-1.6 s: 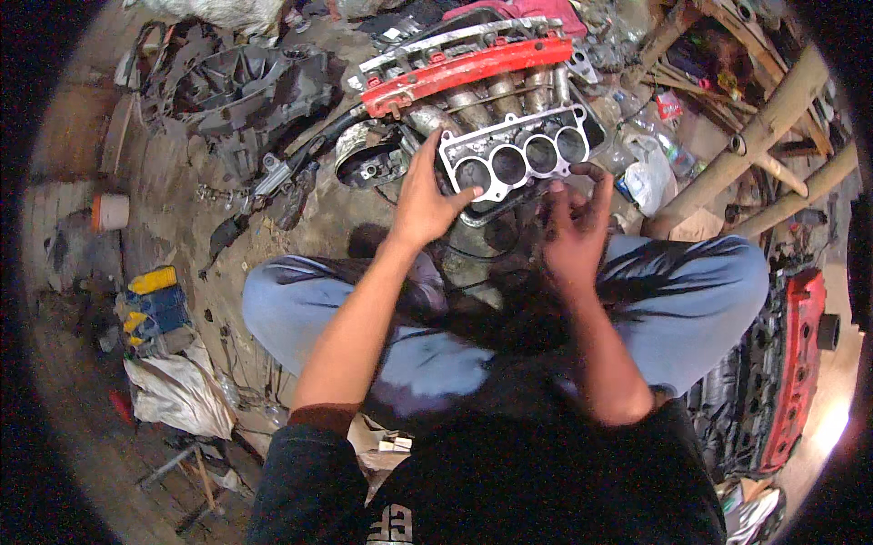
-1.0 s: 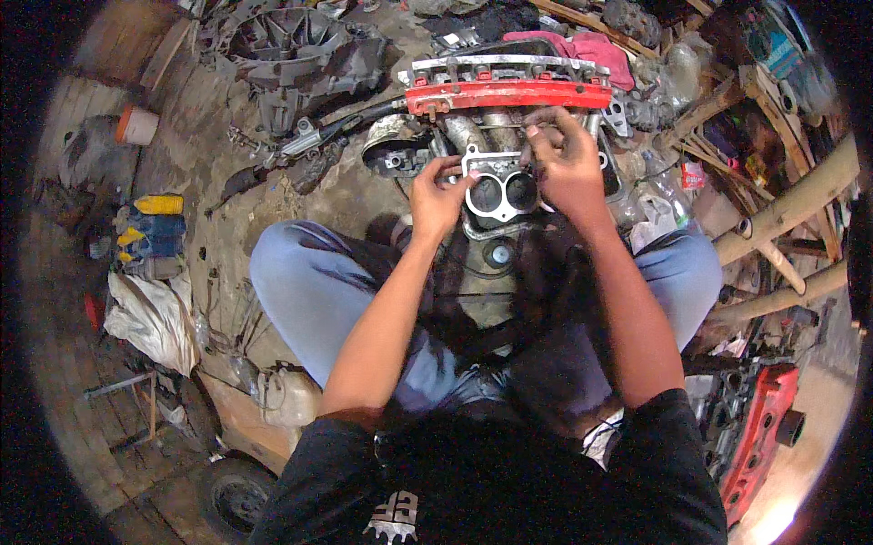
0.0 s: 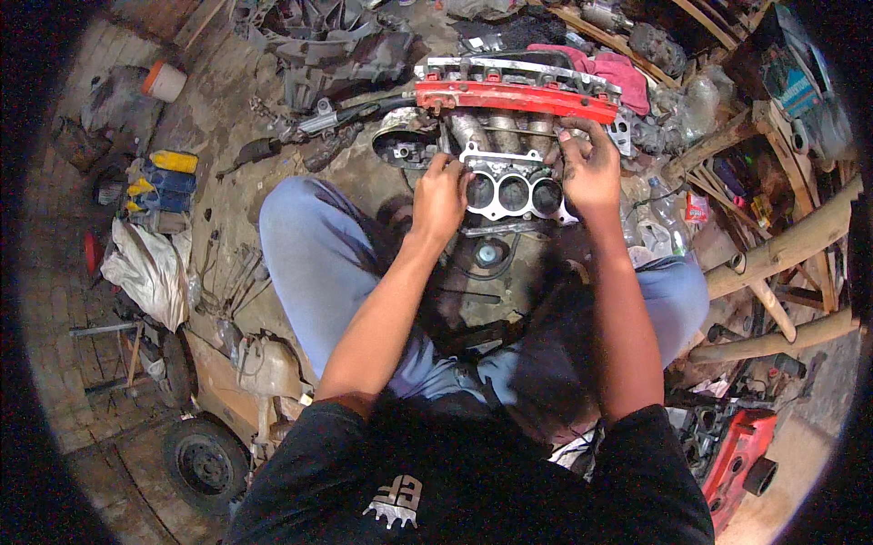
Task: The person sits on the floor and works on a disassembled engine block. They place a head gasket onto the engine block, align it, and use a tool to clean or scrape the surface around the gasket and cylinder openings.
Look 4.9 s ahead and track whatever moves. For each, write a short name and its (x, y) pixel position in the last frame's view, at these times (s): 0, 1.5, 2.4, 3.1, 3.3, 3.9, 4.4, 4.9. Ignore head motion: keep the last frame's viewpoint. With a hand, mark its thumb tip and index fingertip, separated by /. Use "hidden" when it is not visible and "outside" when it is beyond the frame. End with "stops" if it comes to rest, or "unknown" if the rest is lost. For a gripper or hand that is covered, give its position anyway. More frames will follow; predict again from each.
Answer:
thin metal scraper blade: (544, 135) (483, 155) (487, 144) (479, 157) (481, 179) (489, 187) stops
left hand: (470, 177)/(463, 169) (467, 155)/(465, 149) (474, 150)/(469, 146) (465, 157)/(463, 153) (464, 179)/(462, 171) (486, 217)/(467, 175) (491, 224)/(464, 172) (492, 222)/(466, 173)
right hand: (560, 132)/(561, 122) (492, 158)/(501, 149) (500, 139)/(506, 137) (489, 164)/(493, 153) (478, 185)/(483, 166) (483, 182)/(487, 173) stops

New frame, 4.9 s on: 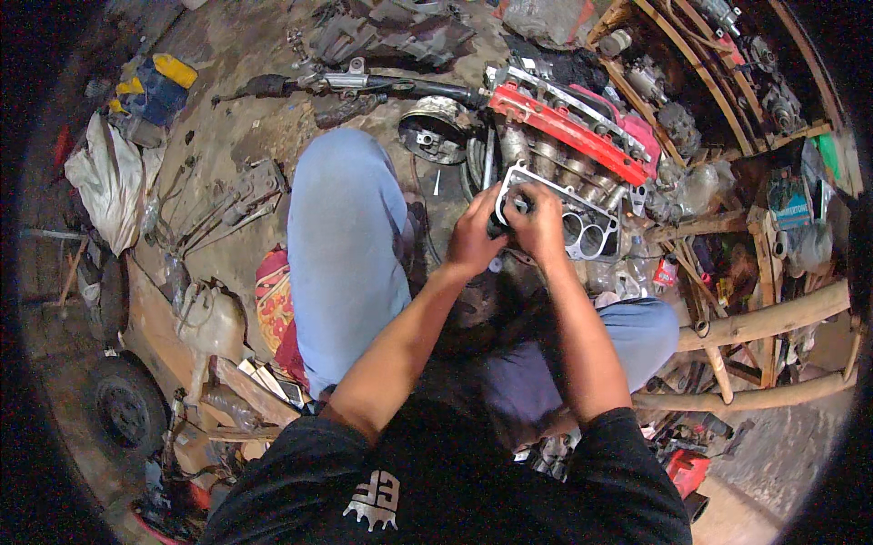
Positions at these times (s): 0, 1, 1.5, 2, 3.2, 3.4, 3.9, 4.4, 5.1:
right hand: (509, 202)/(516, 191) (509, 204)/(515, 191) (506, 211)/(509, 199) (505, 212)/(508, 199) (510, 220)/(513, 207) (510, 223)/(512, 209) (502, 220)/(509, 202) (505, 217)/(508, 205) (511, 224)/(511, 208)

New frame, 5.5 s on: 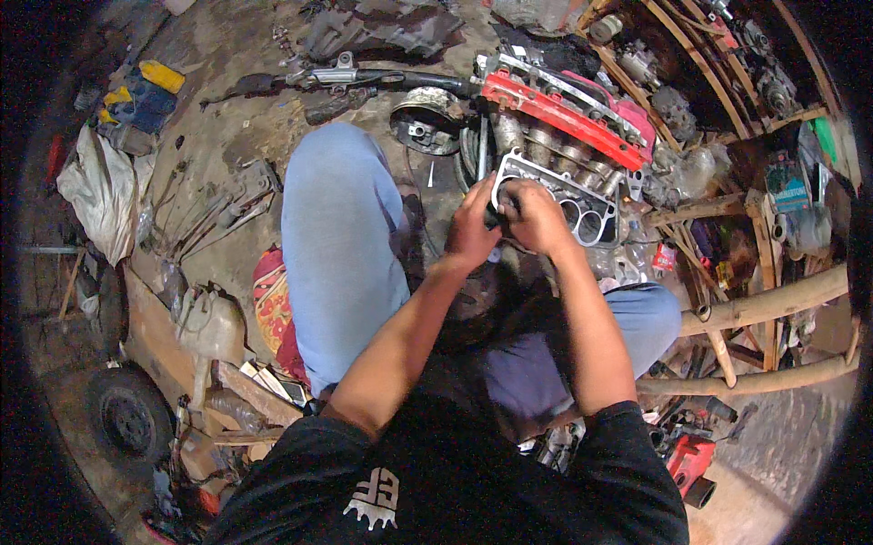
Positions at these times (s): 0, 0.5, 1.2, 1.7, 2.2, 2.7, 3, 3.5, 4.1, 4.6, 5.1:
left hand: (499, 224)/(495, 172) (507, 225)/(496, 171) (495, 194)/(490, 176) (488, 193)/(489, 176) (487, 193)/(487, 176) (488, 190)/(485, 174) (487, 191)/(485, 174) (487, 192)/(487, 176) (485, 192)/(486, 175) (487, 193)/(488, 176) (511, 215)/(506, 192)
right hand: (507, 209)/(506, 193) (513, 188)/(520, 180) (527, 224)/(531, 222) (509, 218)/(515, 223) (527, 226)/(533, 220) (516, 228)/(518, 231) (509, 229)/(523, 225) (493, 225)/(504, 222) (485, 222)/(483, 222) (501, 218)/(498, 225) (543, 227)/(538, 226)

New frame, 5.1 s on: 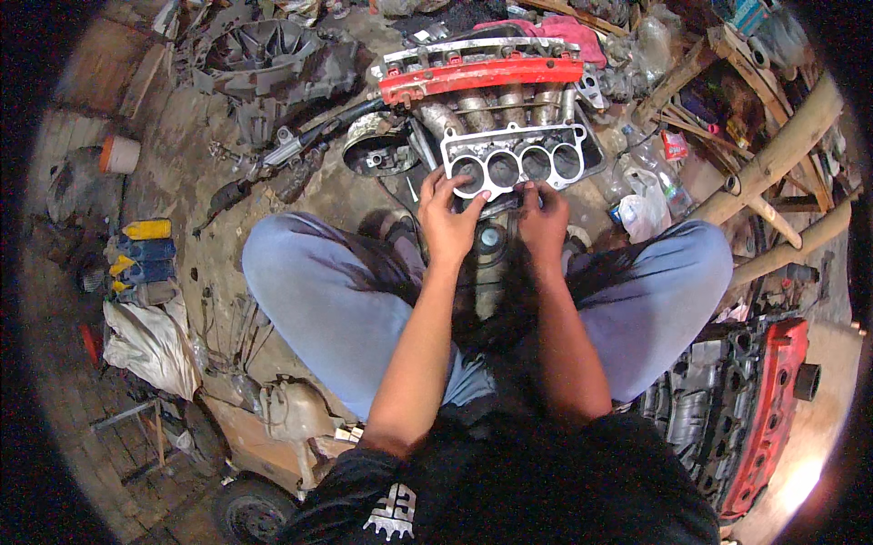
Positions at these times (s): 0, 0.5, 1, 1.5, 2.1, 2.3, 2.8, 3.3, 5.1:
left hand: (483, 194)/(466, 175) (481, 181)/(468, 184) (476, 178)/(462, 186) (478, 170)/(466, 173) (469, 188)/(458, 183) (459, 185)/(449, 169) (445, 186)/(430, 163) (543, 226)/(513, 180) (485, 175)/(506, 150)
right hand: (524, 185)/(522, 187) (527, 189)/(525, 189) (521, 188)/(519, 189) (524, 191)/(520, 194) (518, 187)/(512, 189) (514, 187)/(507, 190) (579, 183)/(575, 180) (574, 193)/(572, 189) (519, 194)/(513, 199)

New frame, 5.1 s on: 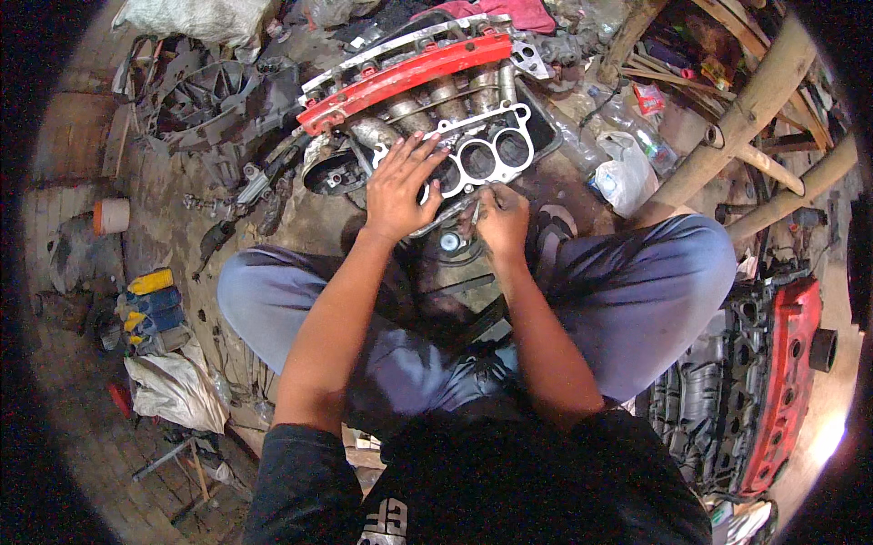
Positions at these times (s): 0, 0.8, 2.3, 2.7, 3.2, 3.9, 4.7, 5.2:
clear plastic bottle with blue cap: (452, 245) (452, 245) (458, 240) (464, 250) (643, 80) (603, 136) (592, 122) (590, 124)
thin metal scraper blade: (476, 211) (492, 207) (422, 251) (398, 250) hidden hidden hidden hidden
left hand: (432, 179)/(447, 150) (436, 177)/(449, 148) (427, 255)/(419, 251) (400, 257)/(393, 252) (332, 143)/(333, 127) (492, 125)/(482, 120) stops
right hand: (475, 190)/(470, 196) (486, 193)/(486, 197) (457, 261)/(464, 217) (456, 270)/(470, 227) (637, 87)/(670, 24) (590, 152)/(594, 119) (578, 143)/(581, 110) (577, 143)/(580, 110)

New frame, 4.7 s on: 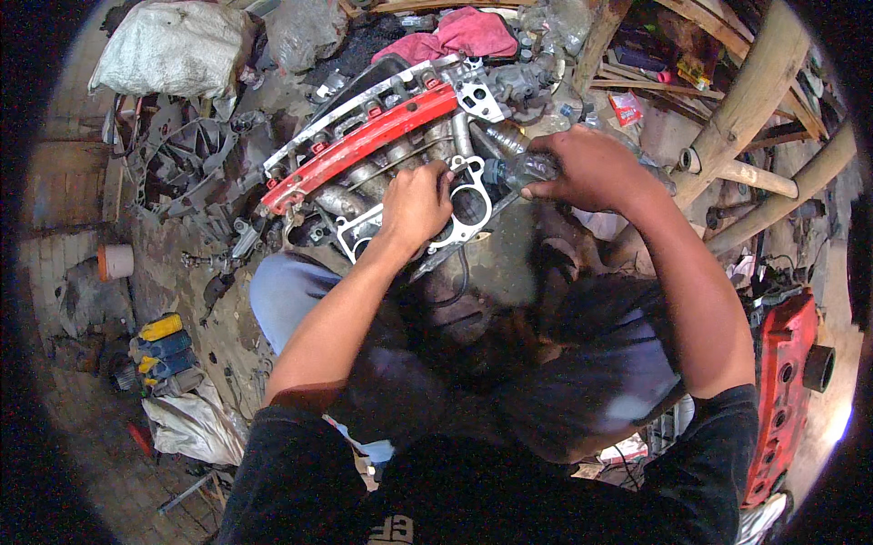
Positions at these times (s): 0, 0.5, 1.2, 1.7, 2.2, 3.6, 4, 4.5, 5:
left hand: (452, 180)/(446, 176) (449, 180)/(446, 177) (452, 179)/(446, 180) (452, 182)/(447, 181) (449, 177)/(444, 177) (450, 177)/(445, 174) (451, 176)/(443, 172) (449, 178)/(443, 175) (456, 179)/(448, 155)

